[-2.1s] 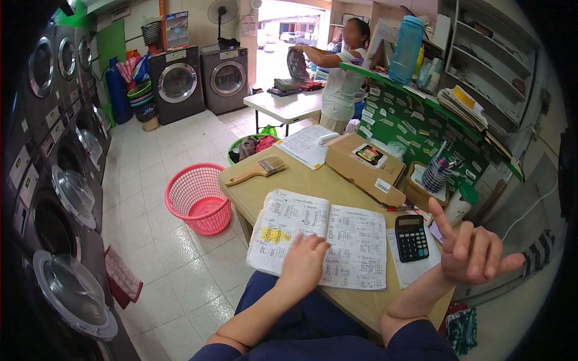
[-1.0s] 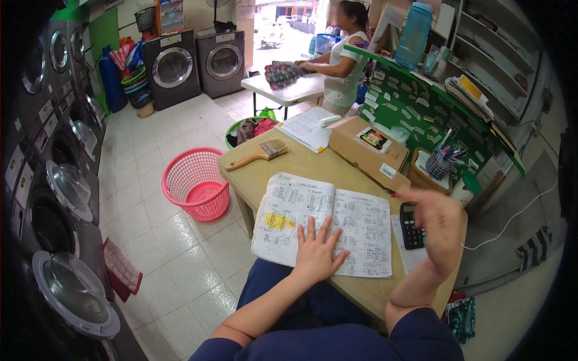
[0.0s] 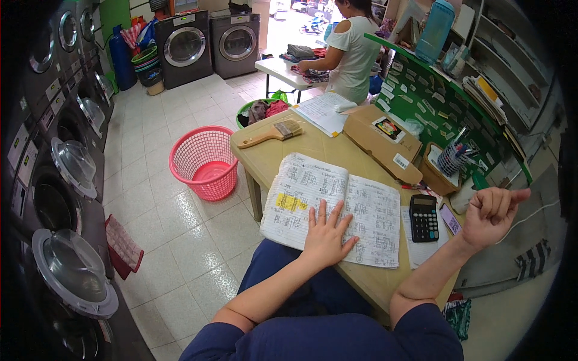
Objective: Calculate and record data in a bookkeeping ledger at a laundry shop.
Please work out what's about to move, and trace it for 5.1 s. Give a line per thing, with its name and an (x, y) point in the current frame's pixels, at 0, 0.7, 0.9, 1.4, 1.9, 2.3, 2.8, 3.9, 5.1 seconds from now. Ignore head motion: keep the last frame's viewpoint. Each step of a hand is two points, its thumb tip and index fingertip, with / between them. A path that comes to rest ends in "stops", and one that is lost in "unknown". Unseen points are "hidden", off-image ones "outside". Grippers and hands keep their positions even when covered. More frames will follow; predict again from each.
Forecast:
right hand: (520, 197)/(528, 192) (506, 182)/(507, 162) (421, 161)/(399, 153) (311, 256)/(306, 233) stops

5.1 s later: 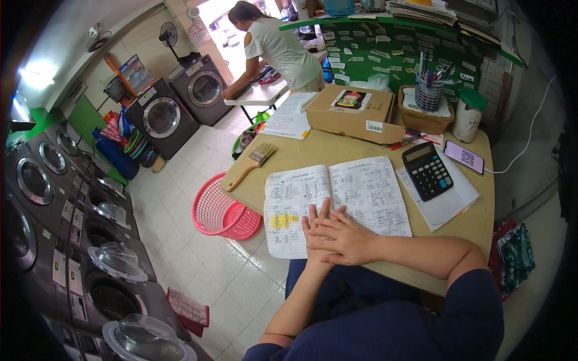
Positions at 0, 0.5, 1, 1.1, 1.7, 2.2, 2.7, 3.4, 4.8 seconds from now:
right hand: (322, 261)/(309, 243) (323, 260)/(310, 243) (363, 192)/(359, 163) (386, 182)/(386, 151) (416, 185)/(423, 157) (425, 171)/(435, 153) (426, 173)/(436, 155) (424, 175)/(431, 158) (422, 175)/(431, 157)

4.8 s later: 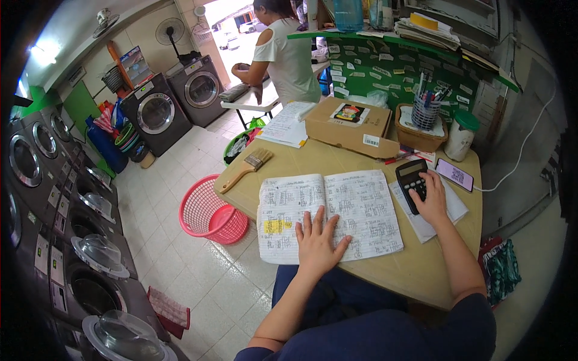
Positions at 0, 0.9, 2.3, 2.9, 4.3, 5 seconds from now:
left hand: (348, 237)/(335, 217) (348, 236)/(336, 215) (268, 248)/(268, 250) (267, 225)/(270, 227) (350, 271)/(355, 233) (356, 239)/(348, 222)
right hand: (413, 191)/(423, 173) (414, 190)/(425, 172) (356, 278)/(344, 259) (353, 266)/(336, 257) (354, 214)/(355, 197) (364, 207)/(369, 191)

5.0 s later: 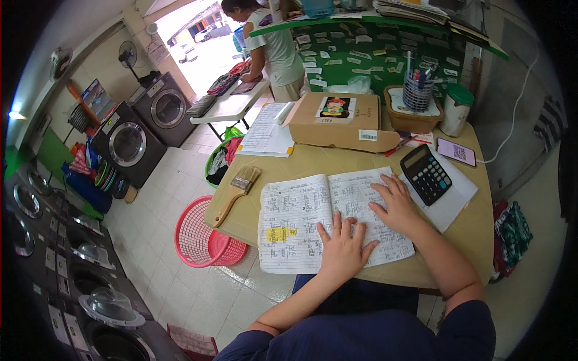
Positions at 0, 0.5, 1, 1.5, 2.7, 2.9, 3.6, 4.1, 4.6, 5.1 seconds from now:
left hand: (373, 241)/(361, 225) (376, 244)/(364, 221) (349, 223)/(325, 182) (339, 241)/(308, 201) (361, 238)/(346, 212) (361, 245)/(344, 213) (368, 241)/(349, 209) (367, 237)/(349, 210) unknown
right hand: (373, 204)/(375, 185) (376, 200)/(376, 183) (384, 199)/(377, 183) (381, 199)/(374, 184) (378, 195)/(374, 182) (376, 199)/(373, 185) (380, 198)/(377, 184) (380, 197)/(377, 183) (377, 199)/(376, 183) (375, 202)/(375, 185)

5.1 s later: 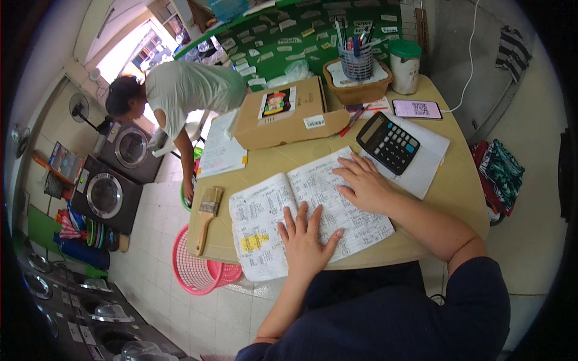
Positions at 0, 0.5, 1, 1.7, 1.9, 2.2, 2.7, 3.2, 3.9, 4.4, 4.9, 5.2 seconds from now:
left hand: (340, 231)/(318, 208) (339, 230)/(318, 207) (340, 229)/(319, 207) (341, 230)/(320, 208) (341, 230)/(320, 208) (341, 230)/(321, 207) (341, 230)/(319, 207) (339, 231)/(318, 208) (336, 231)/(317, 209) (335, 229)/(317, 208) (335, 226)/(314, 210) (331, 222)/(310, 203)
right hand: (342, 189)/(337, 171) (342, 188)/(337, 170) (343, 186)/(337, 168) (343, 186)/(338, 169) (343, 186)/(338, 169) (343, 185)/(338, 165) (343, 185)/(339, 165) (349, 181)/(338, 167) (368, 155)/(371, 113) (369, 152)/(367, 122) (339, 195)/(340, 190) (340, 193)/(341, 189)

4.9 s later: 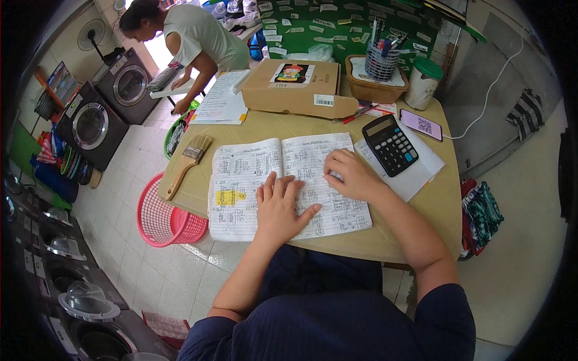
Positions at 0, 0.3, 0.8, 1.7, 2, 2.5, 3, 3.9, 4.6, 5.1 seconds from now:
right hand: (328, 177)/(330, 173) (330, 176)/(332, 172) (330, 176)/(332, 173) (335, 174)/(337, 172) (338, 168)/(341, 166) (340, 161)/(340, 152) (337, 165)/(335, 154) (325, 185)/(316, 170) stops

